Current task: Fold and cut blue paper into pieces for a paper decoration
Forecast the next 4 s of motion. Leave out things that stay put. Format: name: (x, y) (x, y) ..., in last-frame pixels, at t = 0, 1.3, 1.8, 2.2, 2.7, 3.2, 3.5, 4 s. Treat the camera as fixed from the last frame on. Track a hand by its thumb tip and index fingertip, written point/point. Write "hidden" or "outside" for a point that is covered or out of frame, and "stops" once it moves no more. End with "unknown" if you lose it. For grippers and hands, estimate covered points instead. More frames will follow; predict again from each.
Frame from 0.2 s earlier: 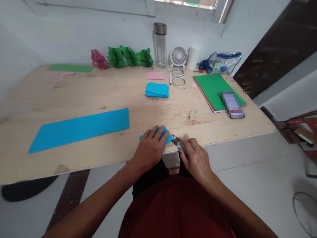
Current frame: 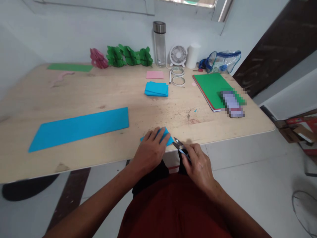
small folded blue paper: (162, 138) (164, 141) (165, 142) (165, 143) (166, 147) stops
blue-handled thread snips: (182, 148) (181, 153) (182, 151) (180, 150) (180, 154) (181, 151) (181, 149) (201, 137)
left hand: (164, 145)/(170, 137) (167, 152)/(173, 139) (167, 152)/(172, 140) (166, 154)/(174, 142) (161, 155)/(170, 143) stops
right hand: (185, 155)/(182, 146) (181, 156)/(179, 144) (182, 156)/(180, 145) (181, 156)/(179, 144) (180, 158)/(179, 146) (181, 155)/(179, 143) (181, 153)/(179, 142) (204, 141)/(205, 129)

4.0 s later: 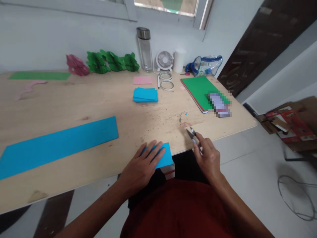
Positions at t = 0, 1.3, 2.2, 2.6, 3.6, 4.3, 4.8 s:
small folded blue paper: (160, 155) (152, 128) (144, 87) (147, 92) stops
large blue paper sheet: (60, 145) (60, 145) (60, 145) (60, 145) (59, 143) (160, 153) (157, 140)
blue-handled thread snips: (195, 139) (189, 123) stops
left hand: (157, 164)/(167, 151) (149, 131)/(146, 128) (147, 84)/(145, 81) (149, 88)/(150, 84) (93, 138)/(99, 141) (149, 174)/(152, 161) (141, 166)/(139, 154)
right hand: (198, 143)/(197, 131) (162, 129)/(159, 130) (161, 131)/(158, 123) (160, 132)/(157, 125) (161, 132)/(158, 126) (175, 155)/(170, 152) (169, 146)/(169, 146)

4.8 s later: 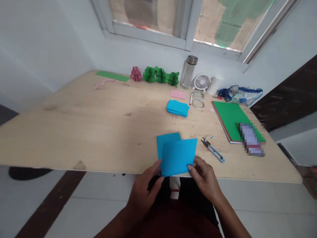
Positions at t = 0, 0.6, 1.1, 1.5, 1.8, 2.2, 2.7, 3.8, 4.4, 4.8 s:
large blue paper sheet: (177, 155) (169, 151) (169, 150) (169, 151) (169, 152) (169, 154) (169, 152) (171, 154) (173, 153) (173, 153)
left hand: (160, 178)/(163, 164) (166, 174)/(169, 153) (165, 172)/(169, 150) (156, 161)/(166, 147) (159, 170)/(167, 149) (158, 172)/(167, 151) (154, 164)/(165, 148) (159, 167)/(166, 154) (160, 169)/(167, 156) (161, 169)/(168, 155)
right hand: (189, 166)/(188, 166) (184, 155)/(183, 145) (183, 154)/(182, 145) (184, 156)/(182, 145) (184, 157)/(183, 147) (184, 157)/(183, 146) (164, 177)/(158, 167) (167, 189)/(161, 177) (169, 187)/(163, 176) (170, 187)/(164, 176)

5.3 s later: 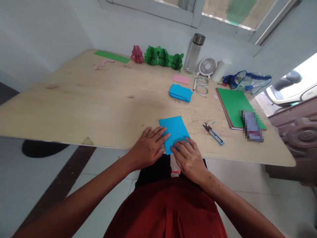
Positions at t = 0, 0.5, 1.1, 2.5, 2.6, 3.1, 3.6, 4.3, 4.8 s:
left hand: (163, 149)/(169, 137) (162, 147)/(169, 136) (163, 145)/(168, 133) (162, 144)/(168, 133) (162, 145)/(168, 133) (162, 144)/(168, 133) (163, 145)/(169, 133) (165, 138)/(166, 124) (159, 111)/(158, 99)
right hand: (175, 155)/(170, 150) (172, 153)/(168, 150) (170, 154)/(165, 147) (167, 161)/(165, 148) (167, 163)/(164, 149) (167, 164)/(165, 147) (179, 159)/(179, 146) (171, 161)/(169, 146) (171, 161)/(169, 147)

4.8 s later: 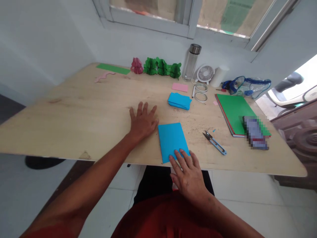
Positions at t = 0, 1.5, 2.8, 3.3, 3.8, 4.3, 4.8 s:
large blue paper sheet: (173, 141) (173, 145) (172, 147) stops
left hand: (158, 121)/(157, 109) (161, 166)/(168, 160) (157, 154)/(162, 145) (161, 156)/(164, 148) (163, 159)/(165, 147) stops
right hand: (171, 174)/(168, 159) (204, 149)/(202, 138) (184, 149)/(185, 140) (182, 152)/(178, 147) (181, 150)/(177, 147) stops

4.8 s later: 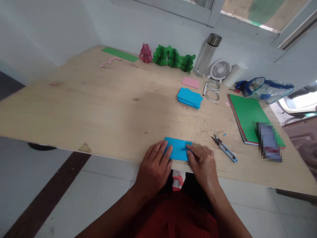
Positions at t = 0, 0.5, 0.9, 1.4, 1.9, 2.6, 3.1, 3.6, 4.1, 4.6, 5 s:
large blue paper sheet: (178, 149) (178, 149) (178, 148) (178, 150) (178, 150) (178, 150) (177, 150) (177, 149) (177, 150) (179, 152) (179, 160)
left hand: (169, 161)/(173, 147) (170, 162)/(173, 147) (172, 166)/(174, 150) (174, 168)/(173, 149) (172, 168)/(173, 150) (164, 175)/(170, 162) (156, 163)/(161, 151) (158, 163)/(162, 149) (158, 172)/(166, 161) (164, 169)/(173, 155) (163, 168)/(172, 167)
right hand: (189, 151)/(184, 149) (190, 151)/(185, 148) (177, 170)/(172, 159) (191, 176)/(187, 162) (180, 177)/(178, 161) (182, 175)/(179, 161) (183, 174)/(179, 161) (183, 174)/(178, 161) (184, 174)/(178, 161) (182, 175)/(179, 162) (189, 173)/(182, 167)

